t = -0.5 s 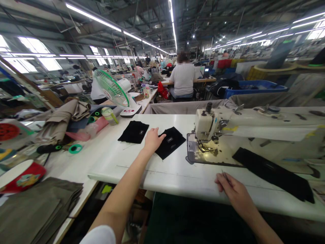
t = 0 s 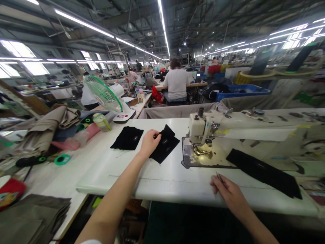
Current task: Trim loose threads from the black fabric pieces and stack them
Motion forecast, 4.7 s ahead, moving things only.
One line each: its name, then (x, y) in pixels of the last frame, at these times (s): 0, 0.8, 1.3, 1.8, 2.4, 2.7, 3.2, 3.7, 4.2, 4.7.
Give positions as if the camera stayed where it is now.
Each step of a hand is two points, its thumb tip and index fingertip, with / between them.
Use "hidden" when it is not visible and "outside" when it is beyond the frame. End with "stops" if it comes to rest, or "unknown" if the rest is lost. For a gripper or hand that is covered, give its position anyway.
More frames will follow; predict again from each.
black fabric piece with label: (165, 141) (180, 171) (183, 173) (184, 174) (192, 179) (197, 187) (205, 180) (205, 185) (201, 187) (203, 186)
metal thread snips: (221, 180) (210, 175) (217, 173) (221, 171) (218, 175) (219, 174) (227, 172) (218, 175) (208, 177) (209, 178)
left hand: (160, 135)/(160, 137) (169, 158)/(167, 155) (169, 162)/(167, 160) (169, 165)/(167, 163) (198, 174)/(203, 165) (204, 175)/(203, 176) (205, 175)/(206, 170) (202, 171)/(203, 173) (203, 174)/(204, 172) (203, 175)/(207, 172)
right hand: (212, 175)/(215, 190) (196, 177)/(199, 178) (203, 172)/(204, 174) (207, 172)/(206, 171) (206, 175)/(203, 172) (210, 173)/(209, 178) (215, 168)/(215, 173) (215, 173)/(207, 166) (207, 177)/(203, 166) (208, 177)/(204, 165)

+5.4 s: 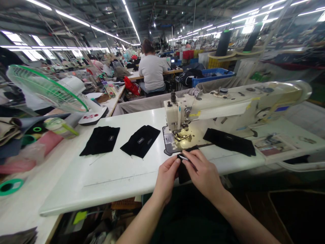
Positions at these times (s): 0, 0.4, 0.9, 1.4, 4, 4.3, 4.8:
black fabric piece with label: (183, 171) (184, 170) (186, 171) (184, 171) (191, 165) (191, 164) (188, 169)
metal thread snips: (186, 160) (186, 159) (186, 159) (186, 159) (206, 144) (199, 145) (198, 142)
left hand: (182, 159)/(184, 155) (184, 159)/(185, 155) (184, 160)/(185, 155) (183, 160)/(185, 155) (171, 164)/(176, 166) (192, 176)/(181, 151) (185, 164)/(184, 161)
right hand: (187, 161)/(182, 151) (187, 160)/(183, 150) (189, 159)/(183, 152) (187, 161)/(182, 152) (202, 153)/(196, 158) (191, 148)/(192, 155) (190, 144)/(191, 150)

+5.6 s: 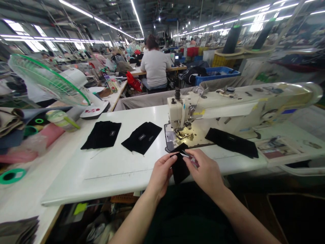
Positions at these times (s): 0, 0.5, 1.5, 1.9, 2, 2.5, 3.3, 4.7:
metal thread snips: (187, 157) (188, 156) (189, 156) (190, 155) (188, 155) (190, 156) (191, 156) (194, 154)
left hand: (179, 156)/(180, 153) (183, 160)/(183, 156) (182, 160)/(181, 155) (180, 160)/(180, 157) (179, 160)/(179, 157) (181, 162)/(182, 155) (179, 163)/(181, 153) (175, 163)/(179, 151)

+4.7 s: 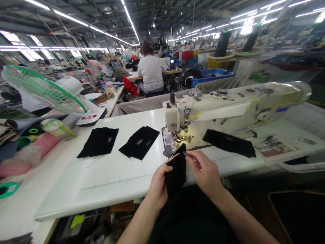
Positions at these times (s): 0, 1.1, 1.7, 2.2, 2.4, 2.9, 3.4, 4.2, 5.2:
black fabric piece with label: (176, 172) (177, 176) (179, 177) (180, 177) stops
metal thread snips: (191, 157) (190, 159) (187, 161) (188, 162) (188, 162) (189, 163) (188, 160) stops
left hand: (173, 168)/(177, 155) (173, 169)/(179, 156) (179, 166)/(179, 158) (180, 166)/(180, 158) (181, 167)/(181, 159) (184, 165)/(183, 159) (182, 164)/(182, 157) (182, 166)/(182, 157) (184, 171)/(185, 157)

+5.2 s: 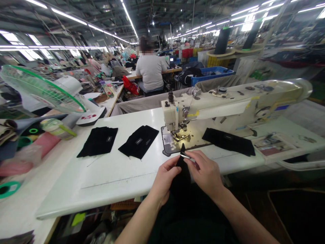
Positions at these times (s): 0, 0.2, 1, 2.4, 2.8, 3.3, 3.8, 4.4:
left hand: (183, 170)/(184, 156) (183, 165)/(184, 157) (182, 164)/(183, 156) (183, 167)/(185, 155) (184, 168)/(186, 156) (184, 162)/(187, 163) (183, 163)/(185, 156) (185, 166)/(188, 159)

